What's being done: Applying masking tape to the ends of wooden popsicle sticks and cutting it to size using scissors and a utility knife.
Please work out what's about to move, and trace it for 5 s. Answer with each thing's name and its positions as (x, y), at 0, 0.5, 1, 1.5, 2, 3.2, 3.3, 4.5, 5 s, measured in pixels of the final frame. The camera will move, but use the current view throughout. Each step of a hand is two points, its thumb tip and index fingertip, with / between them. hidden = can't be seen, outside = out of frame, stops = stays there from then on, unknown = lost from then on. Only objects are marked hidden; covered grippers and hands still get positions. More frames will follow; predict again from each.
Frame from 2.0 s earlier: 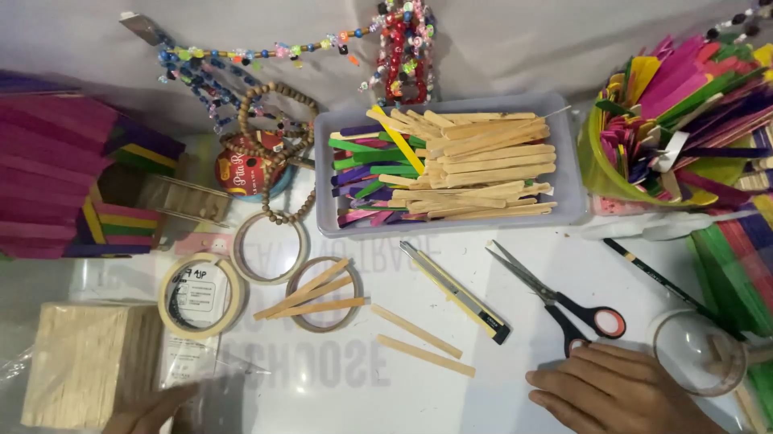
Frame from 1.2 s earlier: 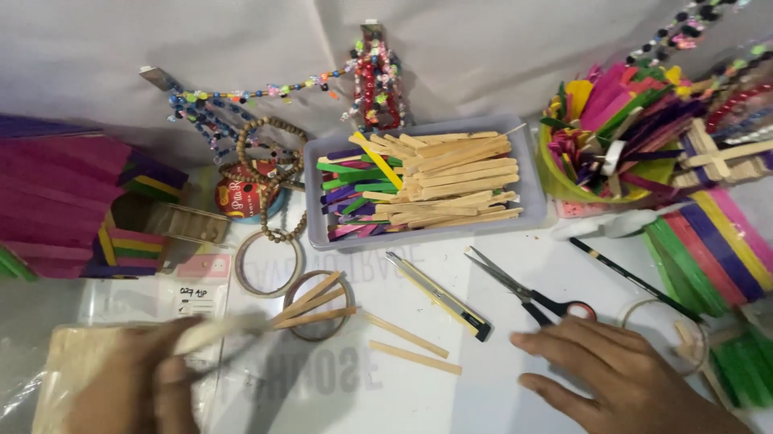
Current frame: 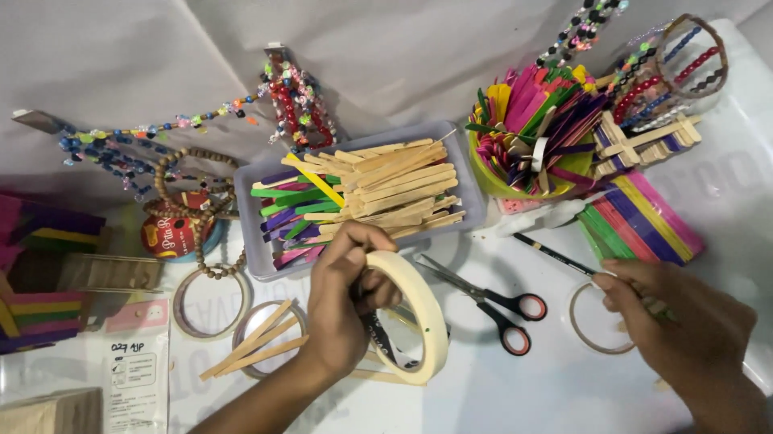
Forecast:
cream masking tape roll: (403, 316) (404, 319) (426, 299) (486, 288) (454, 306) (469, 302) (470, 303) (470, 350) (461, 338)
left hand: (361, 254)/(387, 256) (366, 257)/(392, 261) (385, 252)/(404, 247) (432, 273)/(444, 255) (453, 311)/(451, 289) (458, 312)/(462, 271) (446, 296)/(449, 279) (449, 316)/(471, 270) (427, 304)/(472, 282)
right hand: (611, 276)/(608, 263) (596, 282)/(593, 272) (618, 283)/(615, 274) (518, 308)/(512, 252) (494, 323)/(501, 299) (492, 323)/(500, 300) (491, 333)/(510, 310) (515, 382)/(501, 332) (486, 340)/(492, 318)

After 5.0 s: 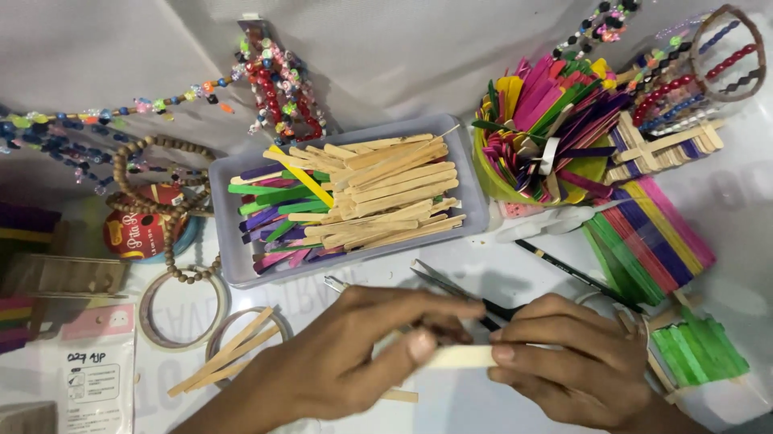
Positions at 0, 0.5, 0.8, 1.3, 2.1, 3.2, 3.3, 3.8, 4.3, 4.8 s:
cream masking tape roll: (459, 358) (458, 349) (448, 358) (414, 380) (412, 382) (434, 316) (432, 314) (392, 335) (312, 420) (299, 410)
plain wooden popsicle stick: (382, 377) (382, 377) (382, 377) (382, 377) (382, 377) (382, 377) (382, 377) (382, 377) (382, 377) (354, 376)
left hand: (427, 335)/(477, 304) (458, 342)/(479, 329) (447, 336)/(463, 329) (449, 325)/(430, 343) (444, 308)/(422, 352) (465, 345)/(447, 333) (466, 349)/(447, 330) (419, 378)/(398, 363) outside (378, 379)/(375, 390)
right hand: (488, 366)/(497, 343) (473, 371)/(506, 360) (471, 388)/(485, 351) (471, 369)/(472, 365) (467, 413)/(466, 362) (474, 344)/(475, 332) (480, 343)/(478, 332) (550, 394)/(549, 379) (496, 382)/(491, 364) (477, 373)/(472, 365)

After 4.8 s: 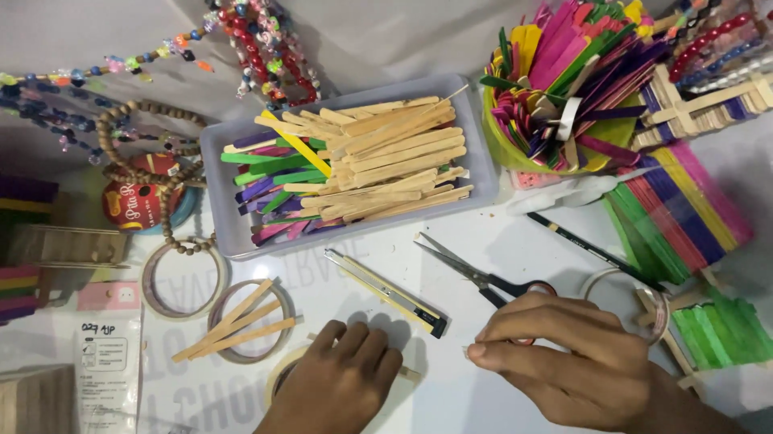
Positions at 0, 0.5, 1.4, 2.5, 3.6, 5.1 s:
plain wooden popsicle stick: (356, 350) (425, 329) (486, 316) (507, 309) hidden (500, 329)
plain wooden popsicle stick: (405, 373) (405, 373) hidden hidden (420, 363) (679, 289)
left hand: (381, 353)/(378, 364) (445, 331)/(439, 329) (495, 323)/(520, 313) (502, 310)/(496, 306) (449, 279)/(469, 251) (518, 334)/(543, 309)
right hand: (479, 352)/(473, 344) (510, 330)/(505, 321) (545, 306)/(540, 300) (528, 318)/(543, 284) (442, 381)/(418, 351) (623, 302)/(642, 292)

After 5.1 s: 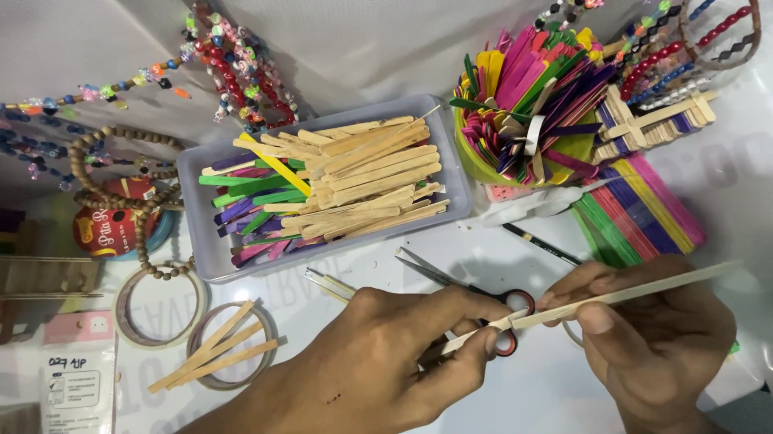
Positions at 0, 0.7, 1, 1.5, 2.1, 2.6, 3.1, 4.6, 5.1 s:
plain wooden popsicle stick: (465, 340) (464, 340) (464, 342) (466, 337) (465, 337) (465, 336) (468, 329) (473, 332) (468, 381)
plain wooden popsicle stick: (626, 293) (625, 292) (620, 291) (620, 292) (624, 294) (626, 295) (625, 307) (615, 341) (601, 352)
left hand: (488, 343)/(510, 318) (488, 341)/(510, 316) (488, 340)/(511, 318) (490, 341)/(511, 318) (488, 338)/(506, 317) (485, 339)/(503, 315) (485, 336)/(504, 315) (483, 314)/(517, 288) (487, 331)/(505, 319)
right hand: (587, 306)/(603, 295) (586, 304)/(599, 288) (582, 301)/(591, 284) (579, 303)/(595, 285) (579, 304)/(599, 296) (578, 302)/(598, 297) (572, 308)/(569, 305) (528, 311)/(557, 308) (530, 334)/(557, 329)

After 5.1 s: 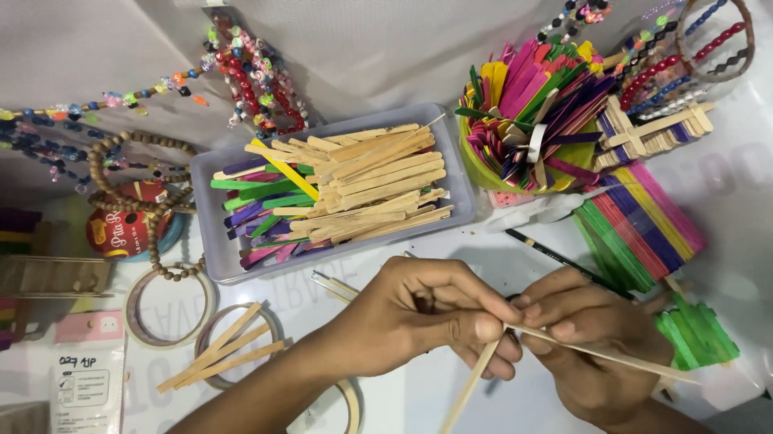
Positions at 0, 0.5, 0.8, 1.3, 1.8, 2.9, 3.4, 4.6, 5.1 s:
plain wooden popsicle stick: (472, 380) (486, 378) (468, 372) (457, 368) (429, 365) (360, 394) (387, 390) (405, 425) (389, 430)
plain wooden popsicle stick: (601, 353) (595, 356) (587, 352) (586, 356) (604, 324) (474, 337) (476, 387) (472, 411) (479, 417)
left hand: (491, 331)/(508, 320) (488, 324)/(515, 317) (476, 311)/(502, 305) (474, 313)/(515, 300) (454, 295)/(491, 273) (379, 326)/(408, 314) (384, 332)/(403, 323) (402, 375)/(418, 370) (400, 377)/(410, 375)
right hand: (532, 336)/(559, 331) (529, 334)/(555, 331) (546, 342)/(560, 329) (545, 340)/(563, 331) outside (533, 322)/(509, 288) (485, 348)/(487, 340) (472, 372)/(472, 367) (462, 364)/(465, 358)

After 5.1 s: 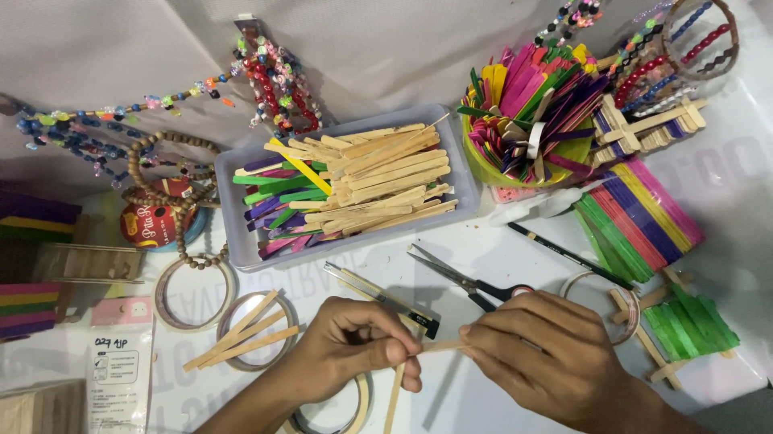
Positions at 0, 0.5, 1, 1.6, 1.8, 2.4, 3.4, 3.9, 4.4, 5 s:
cream masking tape roll: (326, 401) (326, 401) (326, 401) (326, 401) (326, 401) (327, 392) (471, 282) (464, 277) (448, 286) (460, 292)
plain wooden popsicle stick: (395, 394) (422, 376) (470, 405) (477, 388) (480, 381) (487, 363) stops
plain wooden popsicle stick: (465, 345) (465, 322) (460, 332) (464, 348) (438, 327) (426, 325) stops
plain wooden popsicle stick: (248, 348) (265, 342) (268, 348) (345, 313) (342, 316) (338, 323) hidden hidden hidden hidden
left hand: (405, 352)/(415, 352) (263, 343)/(253, 325) (285, 346)/(269, 341) (368, 310)/(354, 306) (362, 336)/(360, 317) (312, 363)/(334, 345) (450, 274)/(456, 254) (436, 268)/(438, 251) (424, 261)/(448, 240) (451, 270)/(486, 249)
right hand: (462, 339)/(465, 334) (490, 309)/(478, 316) (477, 303)/(461, 308) (452, 346)/(437, 328) (431, 348)/(415, 307) (466, 427)/(473, 392) (495, 305)/(502, 265) (485, 308)/(504, 288) (460, 328)/(480, 272) (479, 318)/(504, 294)

